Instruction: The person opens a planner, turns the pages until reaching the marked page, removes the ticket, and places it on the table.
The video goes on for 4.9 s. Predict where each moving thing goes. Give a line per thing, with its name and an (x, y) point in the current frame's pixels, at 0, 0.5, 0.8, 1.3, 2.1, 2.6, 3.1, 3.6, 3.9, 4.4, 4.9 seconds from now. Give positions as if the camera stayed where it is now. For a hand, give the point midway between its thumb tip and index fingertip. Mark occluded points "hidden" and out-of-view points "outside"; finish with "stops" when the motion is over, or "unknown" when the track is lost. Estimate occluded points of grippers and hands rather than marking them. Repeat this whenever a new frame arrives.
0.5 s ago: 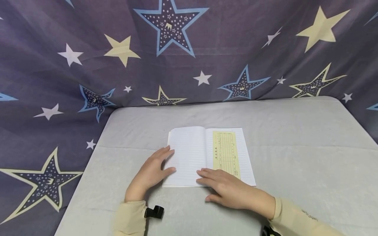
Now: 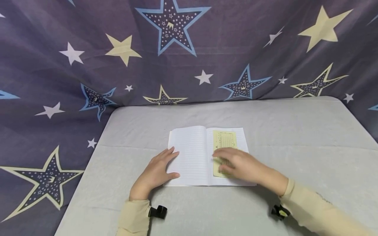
white lined notebook planner: (207, 157) (207, 157) (207, 157) (207, 157) (207, 157) (207, 157) (207, 157) (208, 157) (208, 157) (225, 156) hidden
yellow paper ticket: (225, 147) (226, 154) (226, 155) (226, 155) (270, 143) stops
right hand: (211, 161) (227, 136) (225, 136) (226, 137) (267, 127) (268, 125) (247, 152) (242, 170) unknown

